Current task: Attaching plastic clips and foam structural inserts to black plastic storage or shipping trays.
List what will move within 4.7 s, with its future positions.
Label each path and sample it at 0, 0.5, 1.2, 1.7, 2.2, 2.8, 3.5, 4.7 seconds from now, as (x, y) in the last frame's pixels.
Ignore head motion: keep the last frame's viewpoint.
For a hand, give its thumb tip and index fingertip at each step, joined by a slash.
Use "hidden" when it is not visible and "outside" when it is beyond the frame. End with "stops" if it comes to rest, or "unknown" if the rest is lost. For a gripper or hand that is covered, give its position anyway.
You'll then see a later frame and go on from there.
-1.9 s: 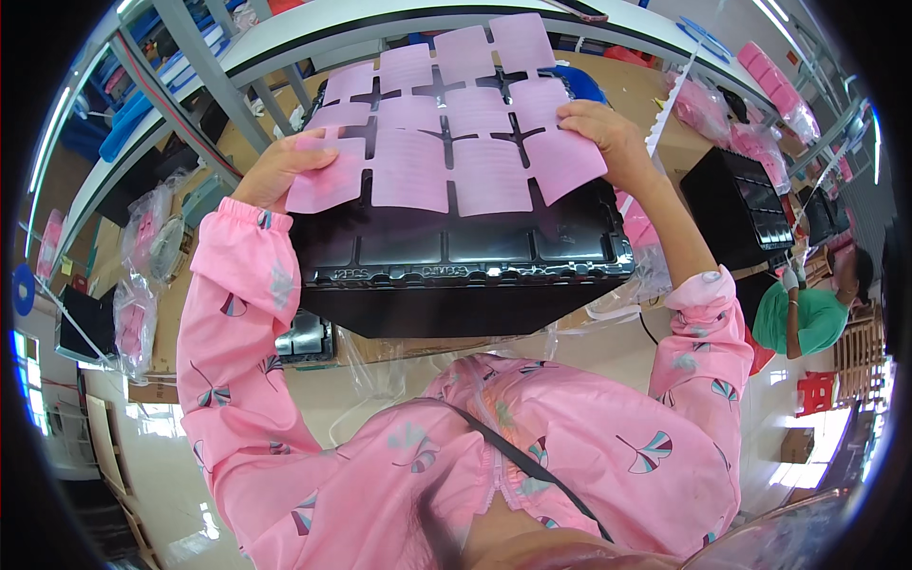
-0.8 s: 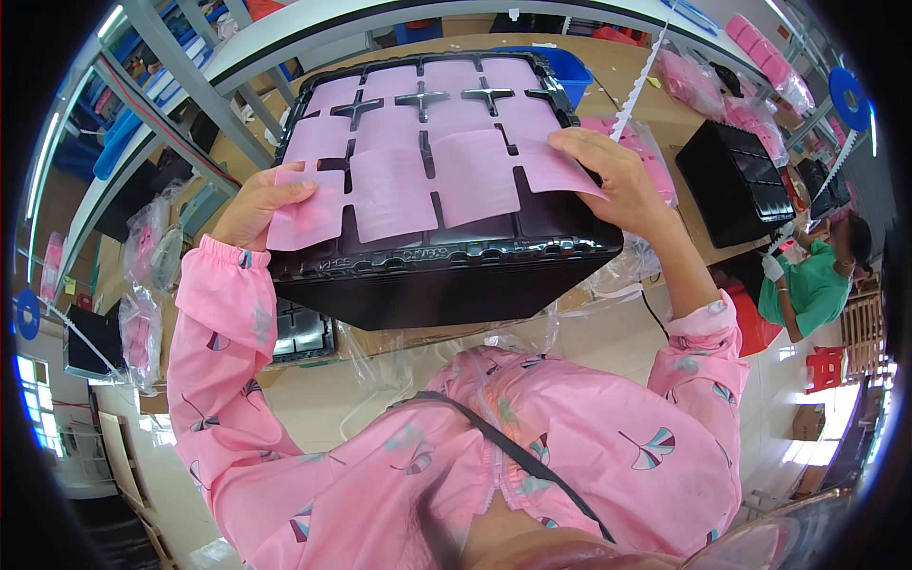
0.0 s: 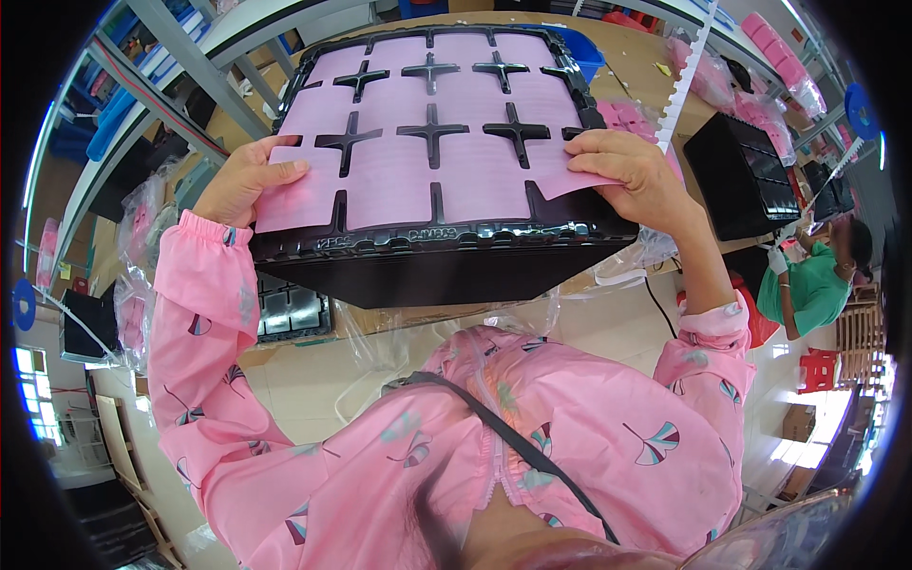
left hand: (307, 161)/(308, 141) (257, 135)/(247, 112) (369, 71)/(352, 64) (377, 69)/(347, 67) (359, 90)/(329, 91) (360, 75)/(339, 61) (360, 72)/(338, 60) (342, 274)/(318, 183)
right hand: (595, 179)/(579, 165) (580, 88)/(571, 75) (503, 56)/(520, 60) (501, 55)/(522, 59) (510, 64)/(537, 74) (503, 55)/(529, 58) (501, 54)/(525, 55) (564, 239)/(562, 171)

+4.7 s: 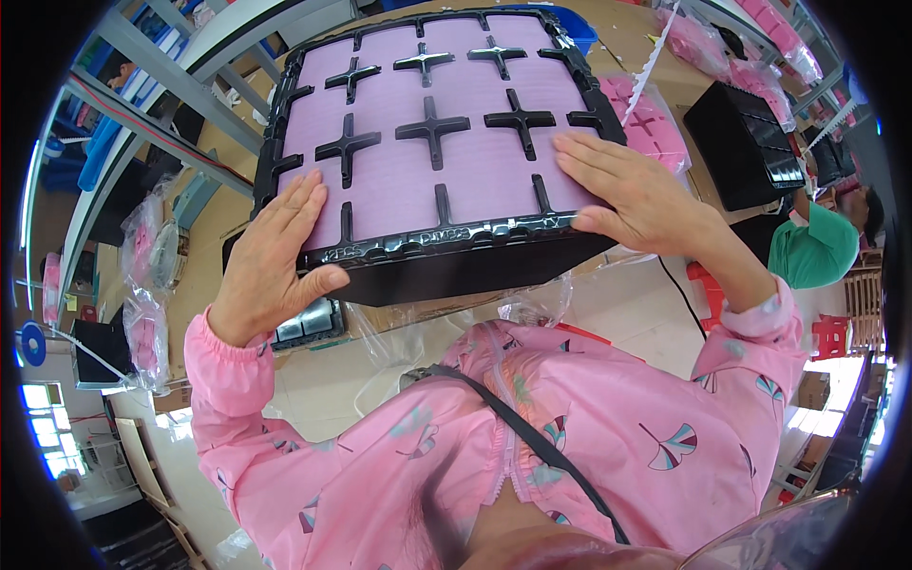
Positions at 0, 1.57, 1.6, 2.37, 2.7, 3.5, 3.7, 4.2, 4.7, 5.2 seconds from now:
pink slotted foam sheet: (430, 111) (410, 116) (409, 117) (419, 104) (419, 105) (408, 110) (413, 111) (430, 104) (425, 112) (422, 112)
left hand: (351, 280)/(316, 187) (350, 296)/(296, 204) (349, 302)/(294, 209) (344, 295)/(305, 219) (267, 238)/(249, 206) (267, 238)/(254, 211) (266, 237)/(252, 207) (345, 72)/(333, 79) (351, 70)/(323, 58) (347, 79)/(322, 78)
right hand: (578, 224)/(569, 153) (589, 253)/(584, 162) (595, 255)/(590, 165) (604, 230)/(593, 167) (615, 135)/(614, 103) (610, 128)/(599, 114) (607, 135)/(597, 122) (603, 142)/(592, 121) (609, 137)/(611, 111) (493, 38)/(518, 52)

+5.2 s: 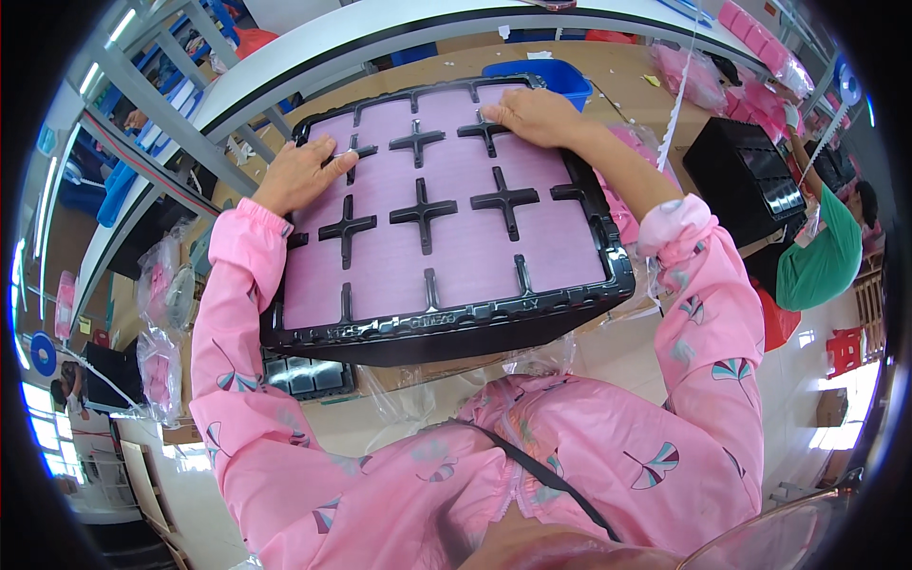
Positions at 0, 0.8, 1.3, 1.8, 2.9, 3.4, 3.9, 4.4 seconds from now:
pink slotted foam sheet: (422, 188) (425, 183) (412, 203) (248, 254) (182, 363) (190, 355) (254, 378) (233, 392)
black plastic tray: (423, 207) (428, 202) (426, 206) (272, 249) (181, 369) (187, 361) (260, 380) (240, 389)
left hand: (351, 157)/(329, 152) (298, 206)/(284, 172) (289, 309)/(267, 280) (210, 416)/(203, 368) (226, 408)/(212, 405) (214, 402)/(205, 400) (258, 445)/(259, 430) (271, 453)/(261, 443)
right hand: (486, 111)/(513, 121) (575, 144)/(590, 109) (596, 192)/(590, 157) (506, 182)/(504, 130) (442, 411)/(432, 398) (435, 408)/(422, 397) (308, 415)/(308, 410) (279, 470)/(273, 455)

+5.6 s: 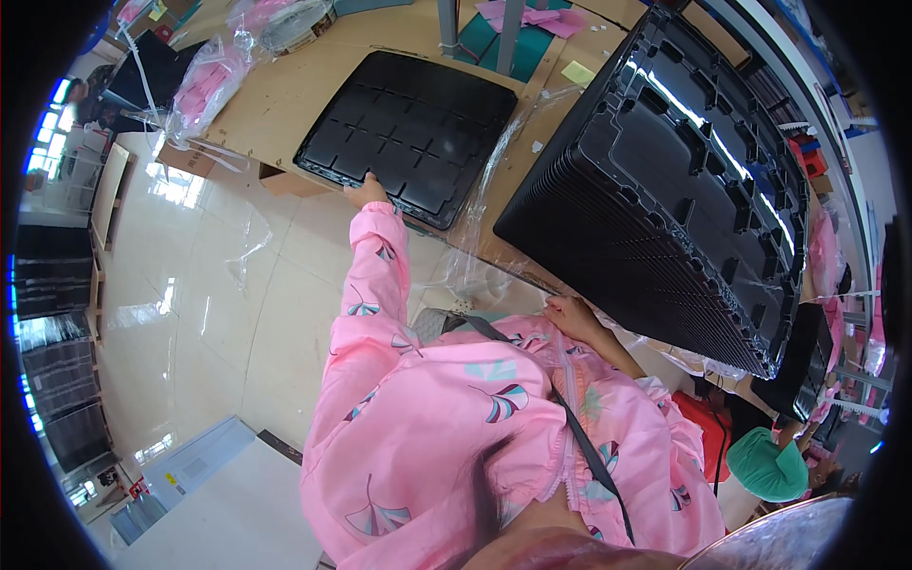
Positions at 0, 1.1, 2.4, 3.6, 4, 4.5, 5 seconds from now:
black plastic tray: (406, 135) (409, 135) (521, 138) stops
white strip of adhesive tabs: (846, 295) (846, 295) (817, 315) (802, 330) (788, 290) (807, 319) (808, 316)
left hand: (370, 173)/(350, 182) (459, 210)/(449, 182) (484, 87)/(481, 54) (795, 341)/(798, 309) (799, 295)/(785, 276) (813, 306)/(802, 299) (810, 291)/(804, 293)
right hand: (545, 311)/(552, 309) (553, 319)/(557, 321) (772, 312)/(773, 304) (702, 345)/(713, 342) (738, 357)/(752, 346) (792, 319)/(812, 322) (795, 317)/(805, 329)

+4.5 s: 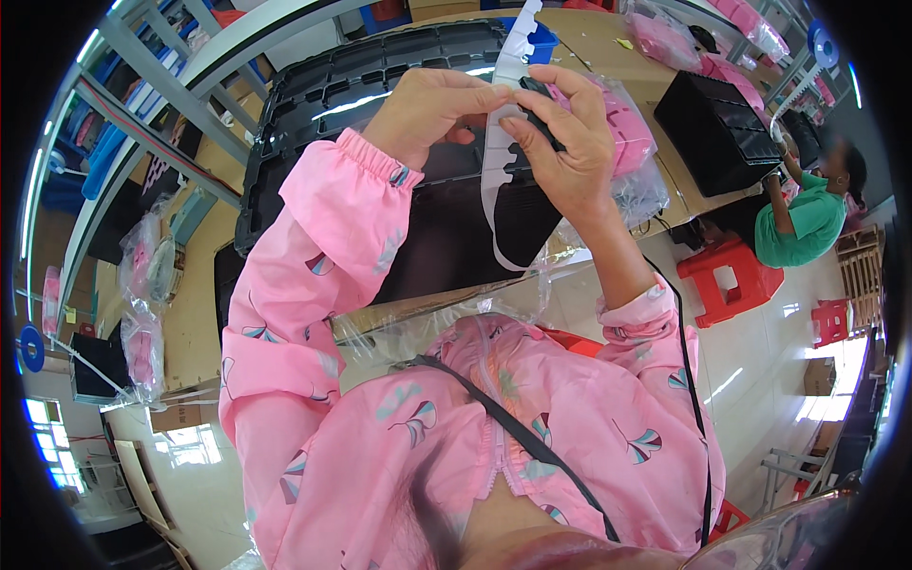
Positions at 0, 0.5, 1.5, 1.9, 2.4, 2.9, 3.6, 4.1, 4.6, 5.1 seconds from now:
white strip of adhesive tabs: (503, 107) (504, 104) (470, 113) (468, 118) (470, 117) (473, 120) (490, 106) (481, 107) (476, 110) (473, 109)
small white adhesive tab: hidden (503, 109) (533, 137) (531, 145) (525, 156) (520, 157) hidden hidden hidden hidden
left hand: (504, 90)/(504, 100) (494, 87)/(504, 94) (472, 95)/(473, 105) (473, 109)/(468, 113) (473, 101)/(472, 105) (478, 107)/(477, 108) (492, 89)/(491, 88) (484, 88)/(480, 87) (475, 95)/(473, 102) (475, 93)/(471, 99)
right hand: (510, 124)/(522, 98) (514, 119)/(518, 113) (533, 129)/(535, 125) (532, 138)/(532, 133) (525, 154)/(523, 147) (520, 155)/(513, 151) (520, 120)/(529, 91) (489, 132)/(498, 117) (482, 133)/(485, 124) (484, 134)/(483, 129)

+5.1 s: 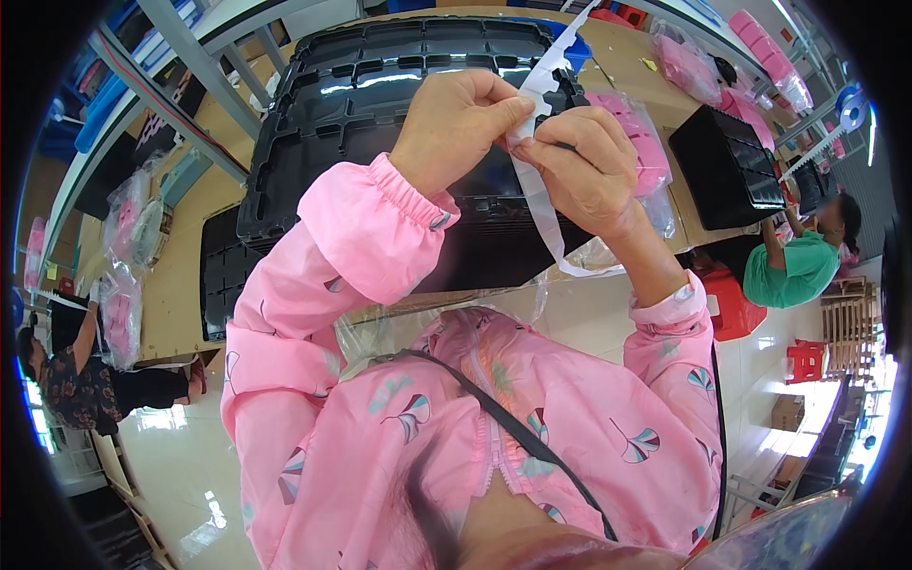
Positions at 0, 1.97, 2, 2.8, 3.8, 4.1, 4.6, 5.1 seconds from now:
white strip of adhesive tabs: (523, 120) (628, 195) (627, 195) (570, 121) (553, 105) (547, 105) (519, 78) (512, 75)
small white adhesive tab: (519, 135) (303, 190) stops
small white adhesive tab: hidden hidden hidden hidden (549, 120) (542, 118) (541, 33) (520, 42)
left hand: (535, 106)/(525, 111) (605, 227)/(603, 211) (602, 228)/(600, 212) (570, 110)/(566, 103) (557, 83)/(547, 89) (550, 83)/(540, 88) (520, 70)/(514, 76) (508, 72)/(506, 77)
right hand: (534, 151)/(538, 147) (303, 180)/(311, 172) (304, 180)/(312, 172) (584, 39)/(577, 30) (563, 135)/(572, 132) (558, 139)/(565, 132) (545, 29)/(544, 27) (521, 36)/(513, 35)

